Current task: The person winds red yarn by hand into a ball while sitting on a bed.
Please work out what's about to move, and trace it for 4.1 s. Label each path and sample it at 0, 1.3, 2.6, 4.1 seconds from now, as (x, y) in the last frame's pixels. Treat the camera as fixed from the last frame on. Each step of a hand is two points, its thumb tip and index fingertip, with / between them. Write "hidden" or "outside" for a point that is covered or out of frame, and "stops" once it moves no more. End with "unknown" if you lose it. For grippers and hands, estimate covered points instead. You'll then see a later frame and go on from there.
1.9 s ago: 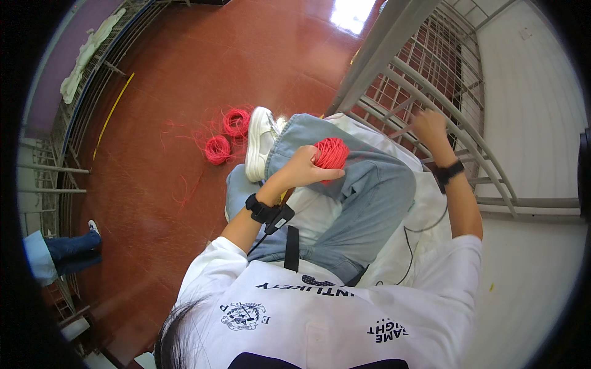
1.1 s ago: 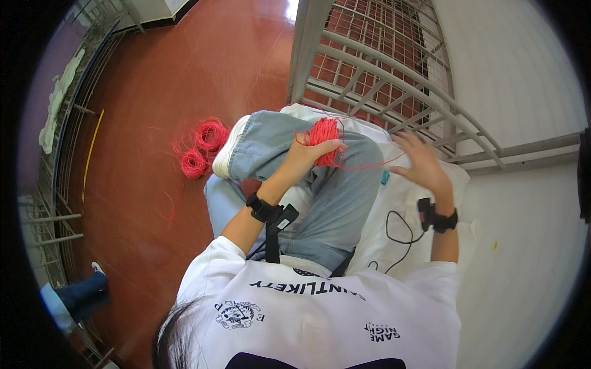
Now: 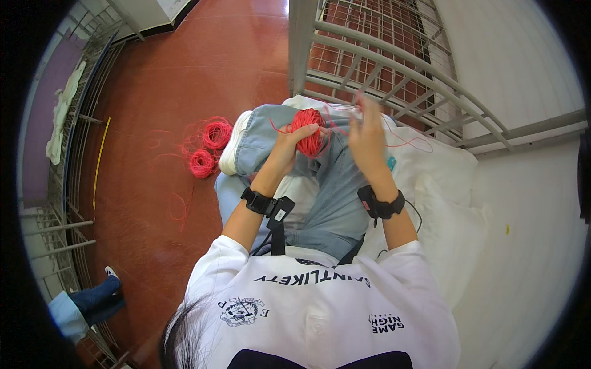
red yarn ball: (308, 132) (300, 127) (296, 122) (304, 130)
left hand: (313, 125)/(319, 122) (283, 112)/(298, 107) (267, 106)/(298, 103) (318, 138)/(305, 144)
right hand: (351, 115)/(358, 94) (335, 130)/(335, 129) (314, 148)/(315, 146) (333, 164)/(335, 168)

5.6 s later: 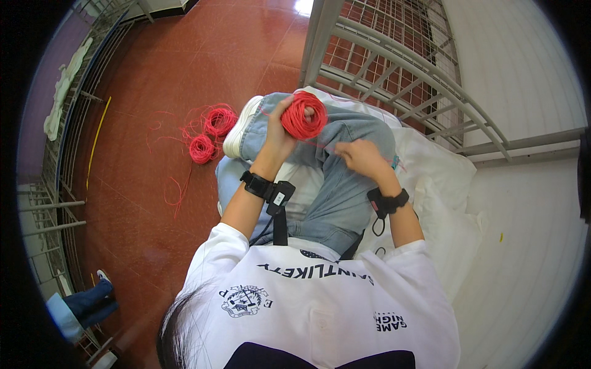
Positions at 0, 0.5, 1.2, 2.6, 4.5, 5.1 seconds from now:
red yarn ball: (304, 115) (296, 115) (323, 138) (301, 107) (277, 110) (201, 80)
left hand: (292, 97)/(305, 98) (281, 96)/(291, 95) (332, 152)/(331, 150) (281, 88)/(308, 91) (295, 136)/(281, 130) (178, 79)/(194, 68)
right hand: (341, 152)/(338, 152) (336, 170)/(332, 169) (338, 113)/(343, 117) (318, 137)/(317, 133) (307, 135)/(301, 132) (282, 105)/(283, 104)

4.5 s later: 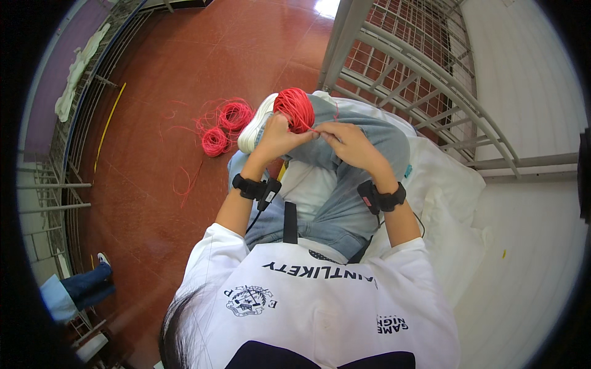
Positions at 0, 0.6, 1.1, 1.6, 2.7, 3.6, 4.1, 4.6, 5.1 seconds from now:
red yarn ball: (295, 109) (222, 72) (197, 83) (352, 65) (301, 89) (317, 111) (336, 146) (327, 136) (335, 138)
left hand: (311, 135)/(297, 129) (198, 69)/(215, 59) (182, 79)/(198, 68) (359, 53)/(367, 52) (310, 78)/(314, 79) (303, 91)/(316, 91) (337, 136)/(344, 134) (327, 132)/(336, 130) (348, 141)/(343, 142)
right hand: (324, 136)/(318, 132) (299, 104)/(300, 103) (376, 34)/(364, 22) (502, 93)/(499, 90) (444, 138)/(446, 125) (343, 129)/(345, 129) (353, 117)/(356, 116) (354, 147)/(356, 145) (367, 109)/(366, 108)

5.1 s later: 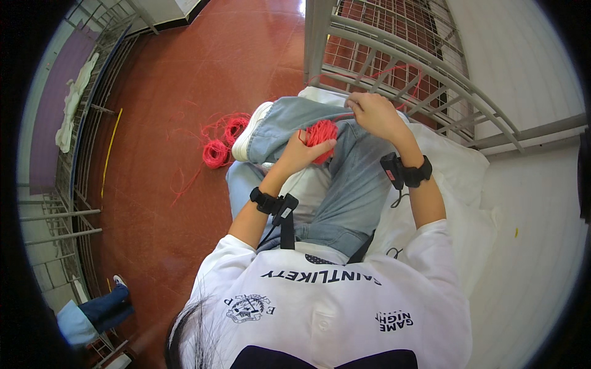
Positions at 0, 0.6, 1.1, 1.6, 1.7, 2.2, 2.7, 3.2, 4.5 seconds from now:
red yarn ball: (320, 140) (300, 120) (300, 125) (333, 160) (334, 162) (317, 171) (275, 140) (281, 122) (263, 103)
left hand: (333, 141)/(330, 143) (296, 110)/(305, 105) (286, 118)/(301, 106) (338, 177)/(330, 171) (341, 180)/(330, 175) (317, 194)/(300, 178) (291, 156)/(274, 155) (298, 138)/(297, 136) (252, 95)/(264, 88)
right hand: (349, 106)/(348, 105) (323, 149)/(319, 145) (323, 154)/(325, 148) (347, 147)/(349, 142) (349, 146)/(353, 143) (338, 133)/(350, 134) (317, 137)/(320, 136) (298, 135)/(298, 139) (278, 121)/(279, 128)

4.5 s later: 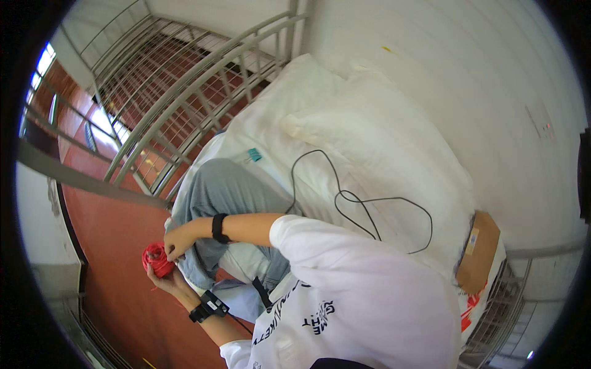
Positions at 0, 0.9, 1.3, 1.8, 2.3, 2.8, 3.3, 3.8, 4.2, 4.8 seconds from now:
red yarn ball: (158, 259) (171, 257) (146, 275) (174, 276) (179, 254) (164, 270) (141, 292) (112, 300) (130, 264) (160, 247)
left hand: (148, 266)/(148, 252) (163, 263)/(161, 250) (139, 287)/(135, 273) (171, 278)/(169, 259) (198, 256)/(190, 257) (179, 259)/(168, 258) (136, 288)/(133, 281) (109, 314)/(101, 296) (121, 265)/(121, 253) (156, 238)/(157, 232)
right hand: (171, 262)/(179, 261) (187, 254)/(192, 245) (178, 237)/(179, 232) (183, 231)/(182, 222) (175, 251)/(180, 241) (164, 253)/(170, 255) (169, 249)/(168, 248) (93, 165)/(86, 171) outside (195, 199)/(173, 189)

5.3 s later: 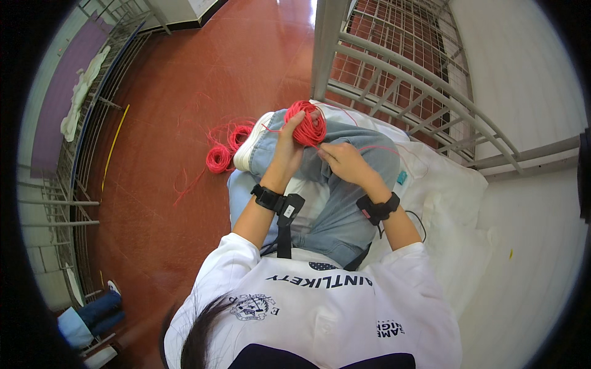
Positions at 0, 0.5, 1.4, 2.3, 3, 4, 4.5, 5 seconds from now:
red yarn ball: (305, 123) (320, 164) (303, 128) (324, 148) (288, 122) (306, 172) (292, 137) (279, 129)
left hand: (303, 113)/(310, 110) (325, 168)/(331, 159) (284, 113)/(301, 111) (336, 168)/(325, 160) (303, 132)/(302, 119) (307, 189)/(312, 173) (309, 153)/(307, 144) (287, 126)/(289, 117)
right hand: (321, 152)/(324, 152) (356, 121)/(359, 124) (327, 162)/(324, 159) (345, 143)/(343, 133) (316, 150)/(314, 140) (340, 140)/(352, 137) (308, 137)/(309, 145) (291, 148)/(293, 143)

